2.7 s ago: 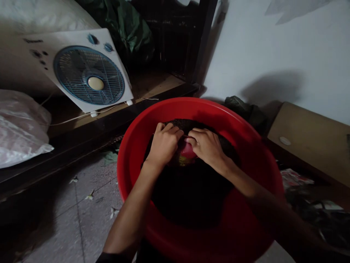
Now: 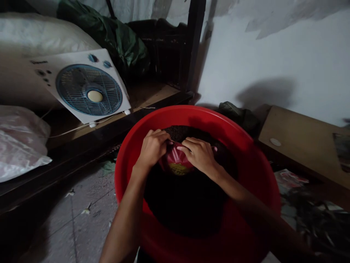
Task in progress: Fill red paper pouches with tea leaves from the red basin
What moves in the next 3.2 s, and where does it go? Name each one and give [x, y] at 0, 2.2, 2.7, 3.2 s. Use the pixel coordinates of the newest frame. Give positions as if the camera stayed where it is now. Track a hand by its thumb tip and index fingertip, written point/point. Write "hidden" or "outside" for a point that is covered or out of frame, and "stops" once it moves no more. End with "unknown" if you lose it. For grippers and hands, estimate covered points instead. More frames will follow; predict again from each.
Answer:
left hand: [168, 139]/[170, 142] [178, 142]/[177, 143] [180, 146]/[180, 148] [182, 147]/[181, 149]

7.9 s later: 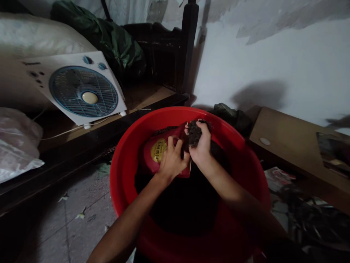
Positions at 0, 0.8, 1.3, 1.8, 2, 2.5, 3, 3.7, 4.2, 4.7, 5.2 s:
red paper pouch with gold label: [165, 151] [166, 143] [165, 143] [166, 149] [168, 145] [175, 142] [209, 147] [197, 136] [196, 140] [190, 149] [191, 148]
handful of dark tea leaves: [194, 133] hidden hidden [195, 126] [191, 121] hidden hidden hidden hidden hidden [176, 140]
left hand: [185, 151]/[185, 145] [162, 139]/[162, 139] [165, 138]/[169, 139] [180, 149]/[179, 154] [181, 150]/[183, 150] [176, 146]/[179, 145] [188, 156]/[190, 162] [181, 143]/[182, 142] [161, 174]/[158, 155] [170, 162]/[171, 156] [176, 143]/[179, 135]
right hand: [198, 122]/[198, 123] [195, 139]/[195, 135] [193, 170]/[194, 166] [199, 111]/[200, 113] [182, 113]/[190, 110] [189, 167]/[189, 140] [207, 172]/[213, 163] [211, 154]/[211, 156] [208, 160]/[211, 164] [204, 168]/[203, 170] [201, 167]/[201, 170]

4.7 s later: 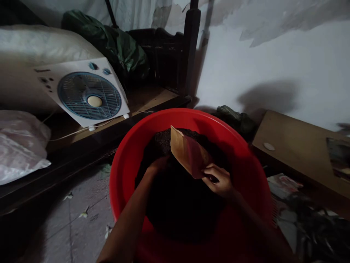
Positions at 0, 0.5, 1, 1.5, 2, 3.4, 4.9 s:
red paper pouch with gold label: [190, 153] [190, 152] [195, 153] [193, 151] [192, 148] [195, 149] [199, 149]
handful of dark tea leaves: hidden [175, 144] hidden hidden hidden [165, 139] hidden
left hand: [170, 165]/[171, 159] [175, 147]/[178, 139] [194, 155]/[198, 149] [192, 166]/[197, 169] [188, 163]/[191, 166] [171, 136]/[167, 134] [168, 213]/[175, 189]
right hand: [203, 173]/[202, 175] [200, 172]/[199, 175] [202, 171]/[202, 175] [200, 166]/[201, 159] [198, 163]/[200, 153] [197, 164]/[205, 158] [202, 168]/[211, 150]

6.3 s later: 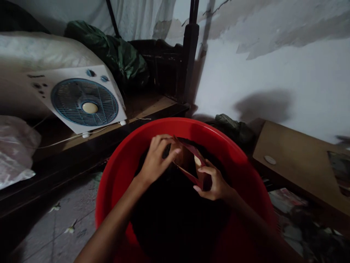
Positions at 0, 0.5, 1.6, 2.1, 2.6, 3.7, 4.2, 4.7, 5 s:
red paper pouch with gold label: [189, 161] [214, 152] [189, 164] [204, 157] [209, 155] [191, 162] [198, 159] [195, 160] [190, 161]
handful of dark tea leaves: hidden hidden [178, 164] hidden hidden hidden hidden hidden [168, 141]
left hand: [176, 149]/[174, 143] [176, 199]/[183, 172] [186, 168]/[189, 158] [166, 163]/[168, 154] [180, 205]/[186, 184] [170, 146]/[168, 138] [179, 203]/[183, 179] [180, 176]/[182, 167] [172, 143]/[173, 139]
right hand: [193, 185]/[196, 170] [220, 162]/[229, 148] [188, 188]/[190, 172] [205, 174]/[218, 159] [210, 172]/[223, 158] [195, 185]/[202, 170] [200, 179]/[211, 165] [198, 182]/[209, 167] [193, 183]/[200, 167]

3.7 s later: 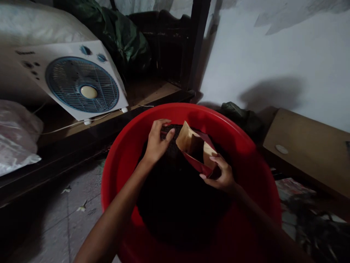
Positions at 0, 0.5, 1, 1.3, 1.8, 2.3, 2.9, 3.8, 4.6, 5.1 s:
red paper pouch with gold label: [197, 150] [205, 146] [202, 147] [196, 148] [200, 148] [199, 144] [194, 149] [195, 147] [194, 150] [195, 151]
handful of dark tea leaves: hidden hidden hidden [173, 127] hidden hidden [170, 127] hidden hidden [181, 131]
left hand: [175, 133]/[173, 124] [182, 188]/[187, 167] [184, 164]/[186, 155] [178, 129]/[179, 124] [183, 132]/[183, 127] [163, 165]/[166, 152] [176, 125]/[175, 124] [163, 160]/[160, 146] [181, 174]/[185, 167] [186, 131]/[188, 127]
right hand: [200, 172]/[210, 158] [206, 167]/[219, 152] [204, 169]/[216, 154] [199, 171]/[207, 155] [201, 169]/[212, 153] [202, 167]/[211, 150] [197, 172]/[203, 156] [198, 171]/[205, 154] [197, 174]/[202, 158] [195, 172]/[198, 156]

